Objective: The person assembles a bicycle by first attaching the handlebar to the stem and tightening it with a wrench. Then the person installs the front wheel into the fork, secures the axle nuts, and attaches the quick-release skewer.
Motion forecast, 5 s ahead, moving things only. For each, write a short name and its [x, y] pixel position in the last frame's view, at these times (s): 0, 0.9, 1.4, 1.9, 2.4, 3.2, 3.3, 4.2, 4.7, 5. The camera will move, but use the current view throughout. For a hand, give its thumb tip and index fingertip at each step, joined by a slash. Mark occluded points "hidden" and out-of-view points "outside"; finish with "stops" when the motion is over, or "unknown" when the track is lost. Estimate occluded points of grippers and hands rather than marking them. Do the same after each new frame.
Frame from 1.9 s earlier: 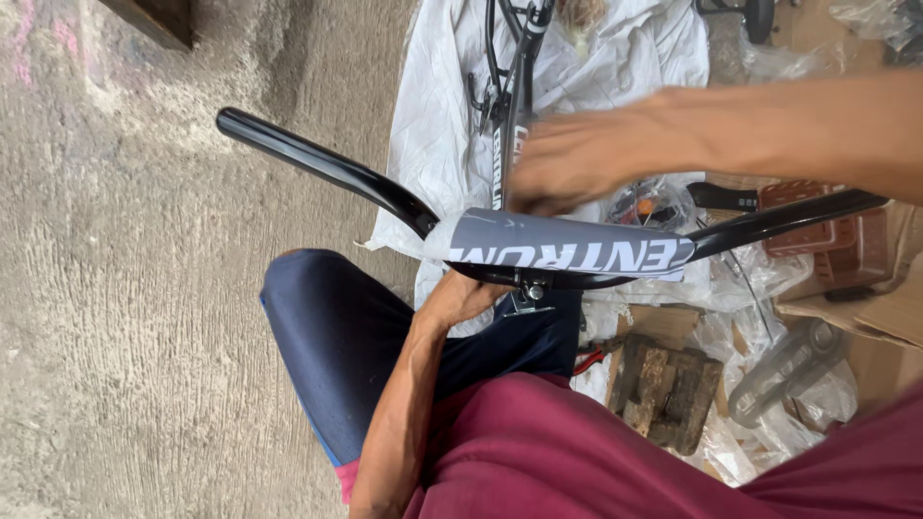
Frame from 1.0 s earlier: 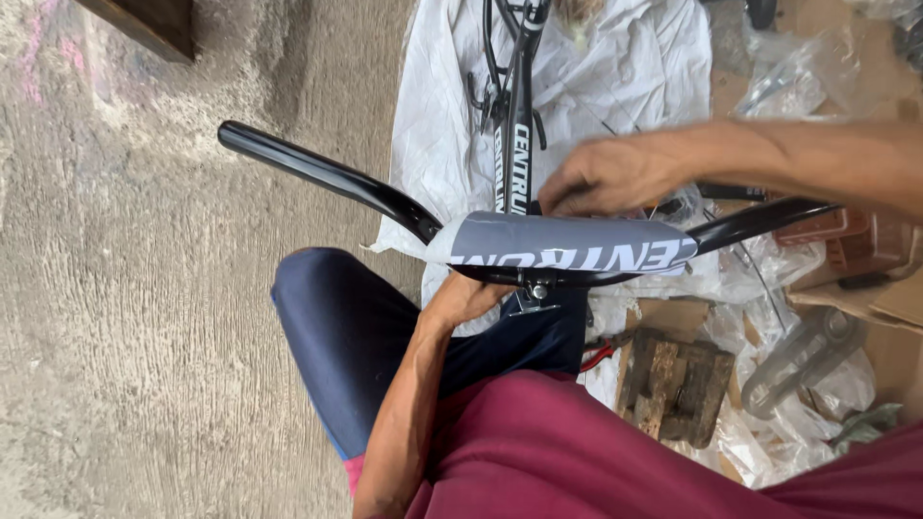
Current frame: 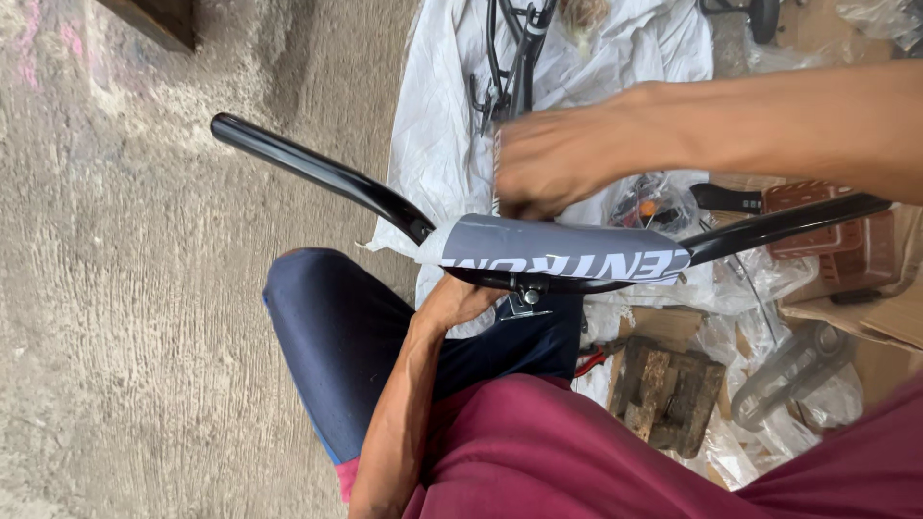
left hand: [514, 289]/[516, 267] [514, 288]/[518, 263] [518, 305]/[513, 236] [394, 216]/[431, 207] [397, 223]/[433, 210] [395, 224]/[432, 208] [395, 221]/[432, 208] [397, 220]/[432, 207] [394, 221]/[431, 206] [407, 219]/[437, 207]
right hand: [538, 228]/[554, 211] [548, 237]/[538, 247] [546, 246]/[535, 246] [530, 233]/[546, 206] [550, 234]/[552, 227] [537, 222]/[552, 198] [537, 225]/[560, 199] [548, 240]/[539, 240] [539, 223]/[576, 193] [542, 226]/[552, 229]

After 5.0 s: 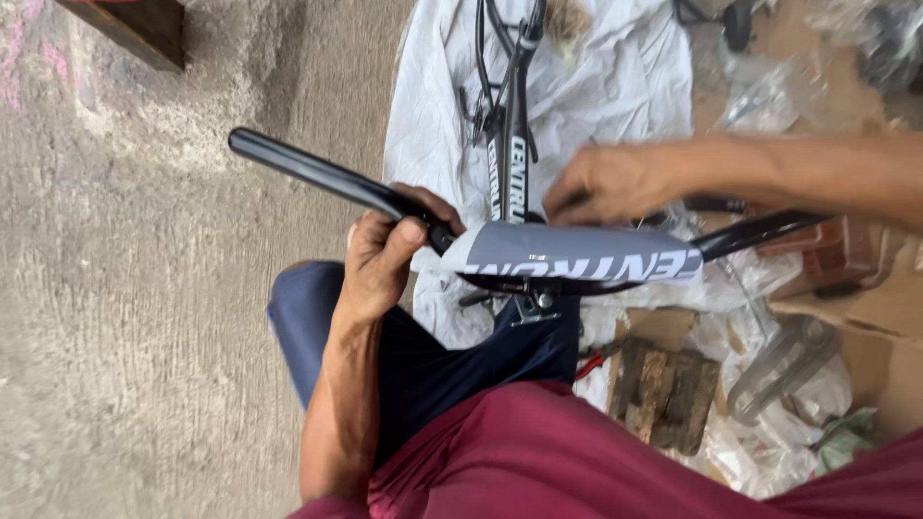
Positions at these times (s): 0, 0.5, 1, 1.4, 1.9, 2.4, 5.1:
right hand: [544, 231]/[553, 235] [543, 243]/[555, 232] [528, 234]/[544, 203] [567, 249]/[573, 253] [543, 247]/[556, 231] [546, 244]/[567, 210] outside

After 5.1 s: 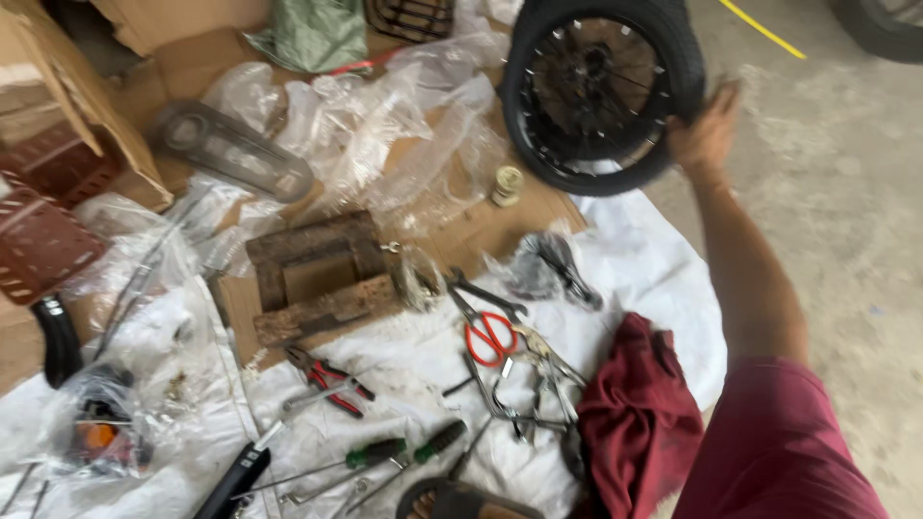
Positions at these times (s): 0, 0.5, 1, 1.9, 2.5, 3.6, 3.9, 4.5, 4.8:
black spoked bicycle wheel: [600, 89] hidden hidden outside outside outside outside stops

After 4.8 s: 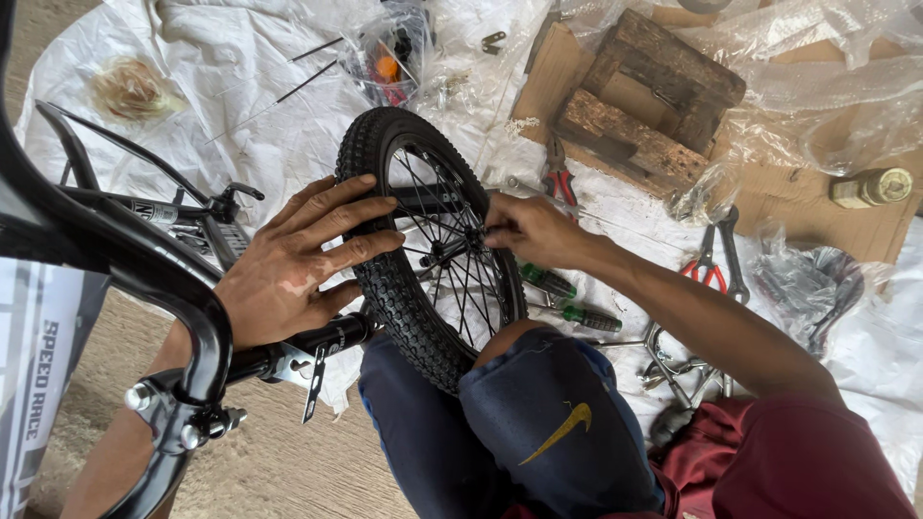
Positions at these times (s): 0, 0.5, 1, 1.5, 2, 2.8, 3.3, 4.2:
left hand: [364, 291]/[401, 241] [363, 291]/[400, 240] [350, 268]/[396, 228] [290, 267]/[291, 220] [324, 253]/[327, 192] [347, 276]/[350, 265] [415, 254]/[425, 246] [426, 264]/[428, 256]

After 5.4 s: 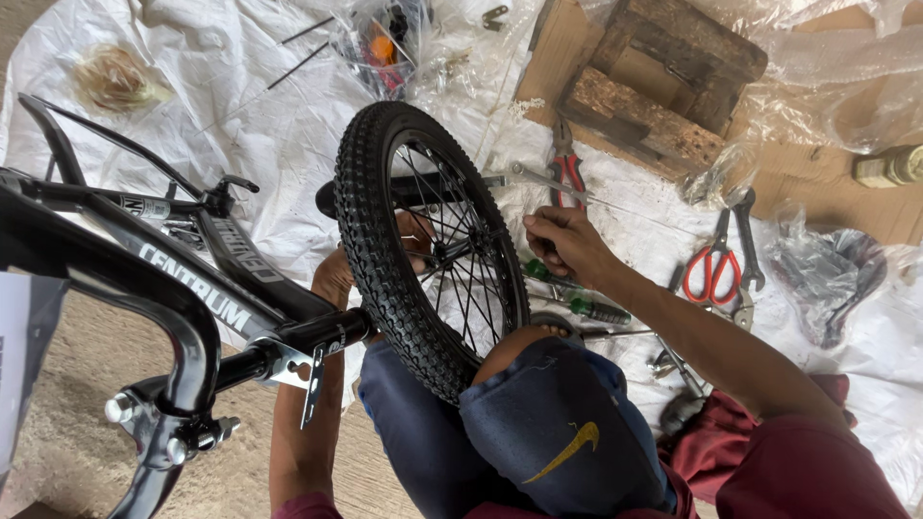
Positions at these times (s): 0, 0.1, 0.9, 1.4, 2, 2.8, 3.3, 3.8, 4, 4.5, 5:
black bicycle frame with handlebar and fork: [228, 310] [228, 310] [228, 310] [228, 310] [228, 310] [228, 310] [228, 310] [260, 269] [247, 269] [256, 236] [124, 228]
black spoked bicycle wheel: [434, 252] [435, 252] [434, 254] [434, 253] [433, 253] [435, 241] [435, 241] [435, 241] [417, 240] [556, 183] [599, 280]
small axle nuts and washers: hidden hidden hidden hidden hidden [515, 220] hidden hidden hidden [596, 203] [596, 203]
left hand: [391, 271]/[412, 257] [391, 272]/[413, 258] [402, 256]/[422, 233] [404, 252]/[422, 239] [411, 247]/[426, 242] [368, 451]/[392, 422] [299, 450]/[267, 449] [371, 293]/[369, 270] [376, 294]/[371, 262] [362, 264]/[358, 265] [190, 233]/[210, 248]
right hand: [520, 213]/[531, 237] [521, 214]/[531, 238] [518, 219]/[527, 242] [520, 220]/[529, 242] [523, 222]/[530, 245] [540, 166]/[499, 202] [566, 157]/[571, 177] [479, 215]/[472, 171] [388, 304]/[340, 205] [598, 180]/[629, 88] [652, 285]/[587, 183]

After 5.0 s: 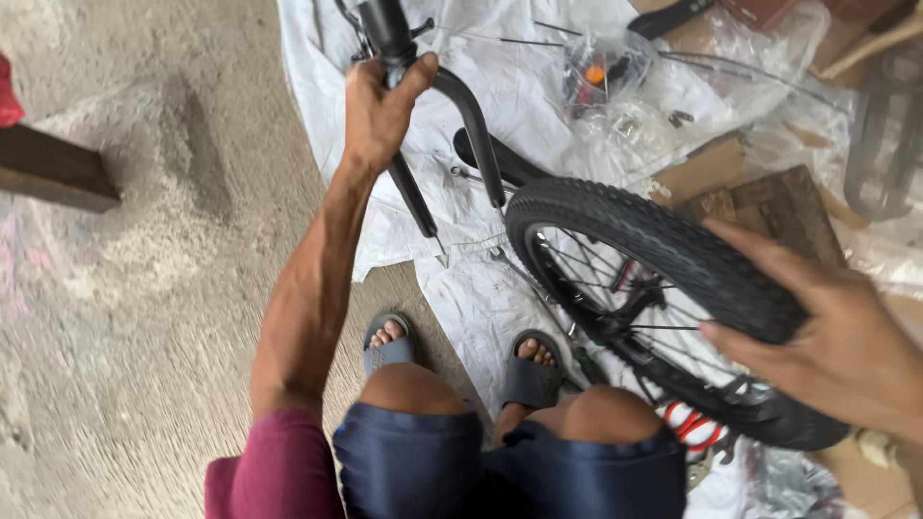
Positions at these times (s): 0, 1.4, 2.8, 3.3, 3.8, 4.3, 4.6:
black bicycle frame with handlebar and fork: [387, 29] [348, 81] [373, 104] [330, 92] [333, 90] [364, 98] [372, 112]
black spoked bicycle wheel: [663, 306] [412, 241] [420, 250] [388, 263] [395, 257] [399, 253] [412, 258]
left hand: [430, 61]/[420, 85] [374, 70]/[372, 81] [388, 103]/[380, 105] [368, 116]/[358, 124] [366, 109]/[358, 119] [385, 109]/[376, 121] [384, 121]/[375, 123]
right hand: [706, 329]/[720, 224] [401, 116]/[408, 120] [420, 151]/[413, 167] [408, 171]/[406, 186] [411, 162]/[407, 182] [418, 151]/[414, 174] [429, 154]/[416, 172]

